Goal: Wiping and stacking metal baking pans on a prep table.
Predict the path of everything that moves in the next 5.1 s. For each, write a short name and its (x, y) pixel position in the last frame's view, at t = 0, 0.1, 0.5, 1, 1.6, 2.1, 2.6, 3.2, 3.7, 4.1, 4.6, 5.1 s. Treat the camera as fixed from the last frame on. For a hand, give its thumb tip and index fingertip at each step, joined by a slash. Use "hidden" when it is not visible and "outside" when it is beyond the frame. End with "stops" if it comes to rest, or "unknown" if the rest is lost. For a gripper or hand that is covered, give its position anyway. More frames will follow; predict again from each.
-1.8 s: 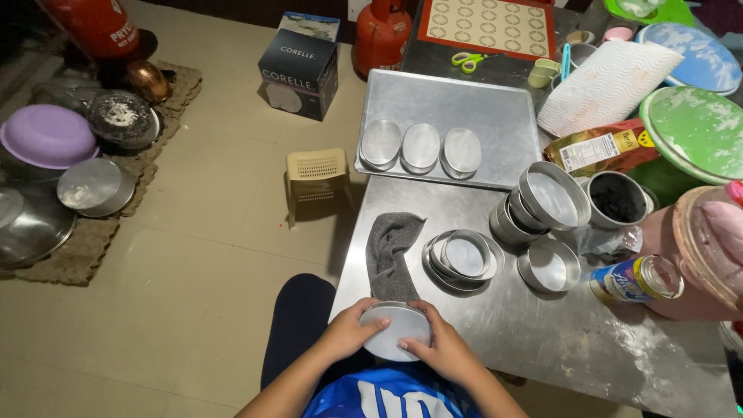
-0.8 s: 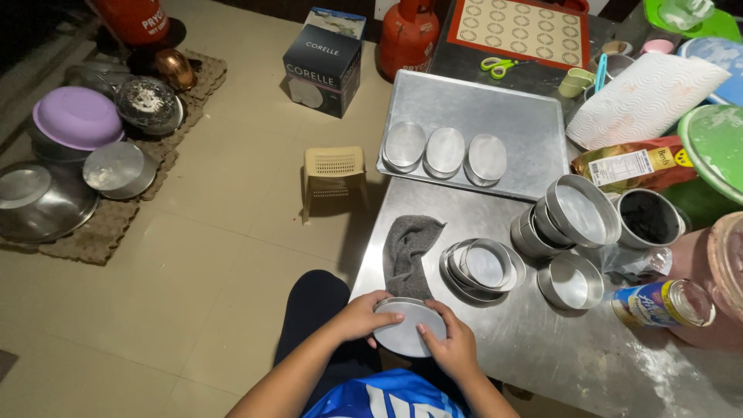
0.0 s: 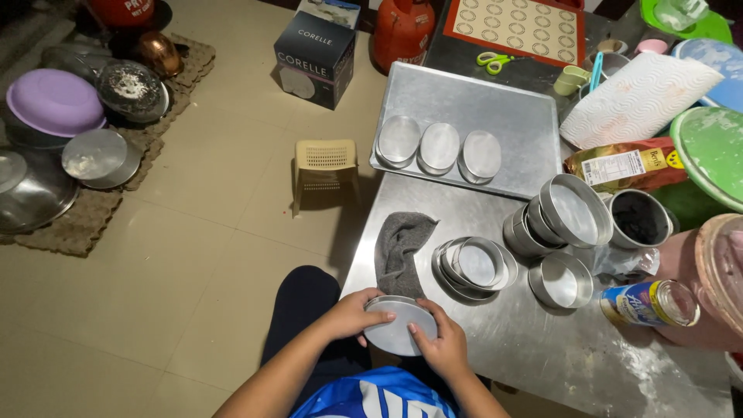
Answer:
left hand: (393, 315)/(388, 303) (394, 315)/(388, 302) (393, 316)/(388, 304) (395, 317)/(390, 303) (397, 314)/(394, 303) (392, 307)/(388, 301) (386, 301)/(386, 302) stops
right hand: (410, 325)/(421, 301) (410, 325)/(421, 301) (410, 326)/(421, 302) (413, 326)/(423, 302) (416, 322)/(426, 299) (520, 130)/(543, 94) (445, 220)/(448, 197) (428, 323)/(422, 312) (435, 316)/(432, 308) stops

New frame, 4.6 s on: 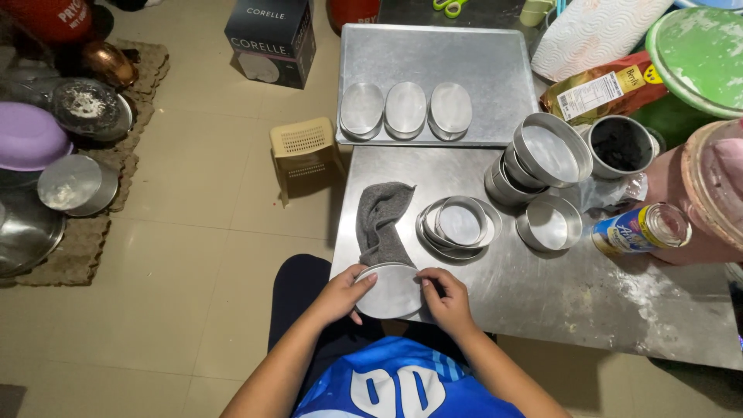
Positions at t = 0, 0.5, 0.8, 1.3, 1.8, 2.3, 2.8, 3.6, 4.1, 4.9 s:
oval metal baking pan: (389, 290) (388, 290) (388, 289) (389, 288) (386, 287) (382, 276) (320, 251) (359, 270) (374, 295) (370, 275)
gray cloth: (383, 221) (383, 221) (383, 221) (383, 221) (383, 221) (383, 221) (386, 235) (414, 290) (397, 285) (383, 307)
left hand: (374, 275)/(376, 276) (374, 274)/(376, 275) (373, 275)/(375, 276) (368, 275)/(373, 269) (367, 273)/(373, 268) (358, 266)/(365, 267) (301, 265)/(306, 263) (374, 310)/(372, 293) (380, 314)/(386, 303) (351, 292)/(371, 292)
right hand: (424, 282)/(420, 276) (424, 280)/(419, 274) (423, 280)/(420, 272) (410, 290)/(418, 264) (413, 271)/(422, 248) (424, 124)/(430, 92) (378, 285)/(382, 252) (464, 269)/(428, 258) (412, 312)/(395, 283) (374, 344)/(368, 302)

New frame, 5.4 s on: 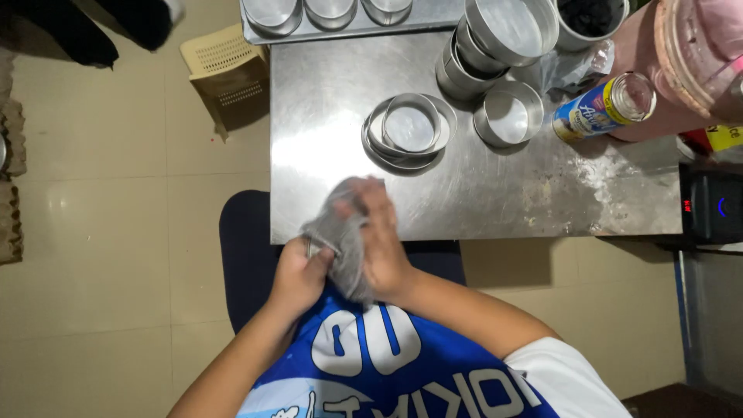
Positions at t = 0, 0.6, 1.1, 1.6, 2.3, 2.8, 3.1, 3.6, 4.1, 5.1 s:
oval metal baking pan: (329, 226) (348, 231) (352, 215) (348, 235) (328, 207) (344, 223) (359, 232) (342, 238) (383, 232) (326, 219)
gray cloth: (345, 242) (378, 237) (394, 241) (398, 234) (354, 260) (374, 273) (379, 259) (359, 303) (400, 264) (363, 264)
left hand: (334, 255)/(344, 246) (348, 257)/(353, 249) (345, 253)/(346, 239) (331, 255)/(338, 235) (317, 217)/(314, 199) (345, 241)/(327, 191) (349, 243)/(357, 204) (324, 210)/(345, 186) (377, 248)/(370, 194) (289, 210)/(296, 181)
right hand: (352, 243)/(357, 195) (388, 216)/(367, 189) (372, 222)/(378, 174) (376, 233)/(378, 188) (352, 254)/(357, 215) (362, 270)/(353, 252) (371, 235)/(384, 216) (343, 281)/(334, 255) (387, 222)/(405, 201) (378, 254)/(365, 241)

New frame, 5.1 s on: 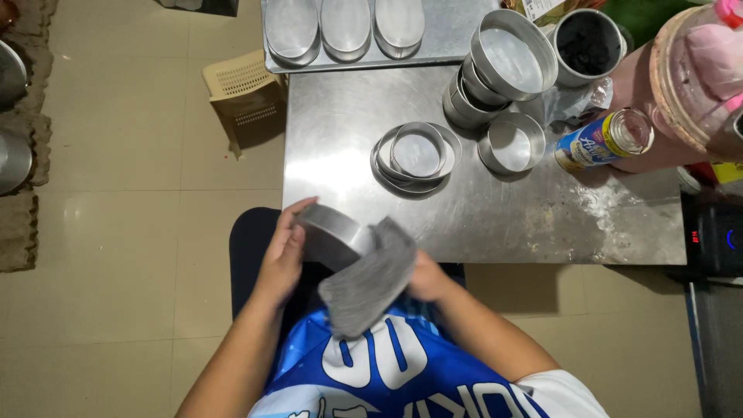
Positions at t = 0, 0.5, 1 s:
oval metal baking pan: (336, 237) (380, 254) (334, 239)
gray cloth: (369, 282) (413, 254) (340, 244)
left hand: (301, 228)/(308, 200) (372, 287)/(393, 279) (330, 287)/(359, 258)
right hand: (384, 272)/(371, 259) (389, 241)/(380, 217) (334, 292)/(335, 244)

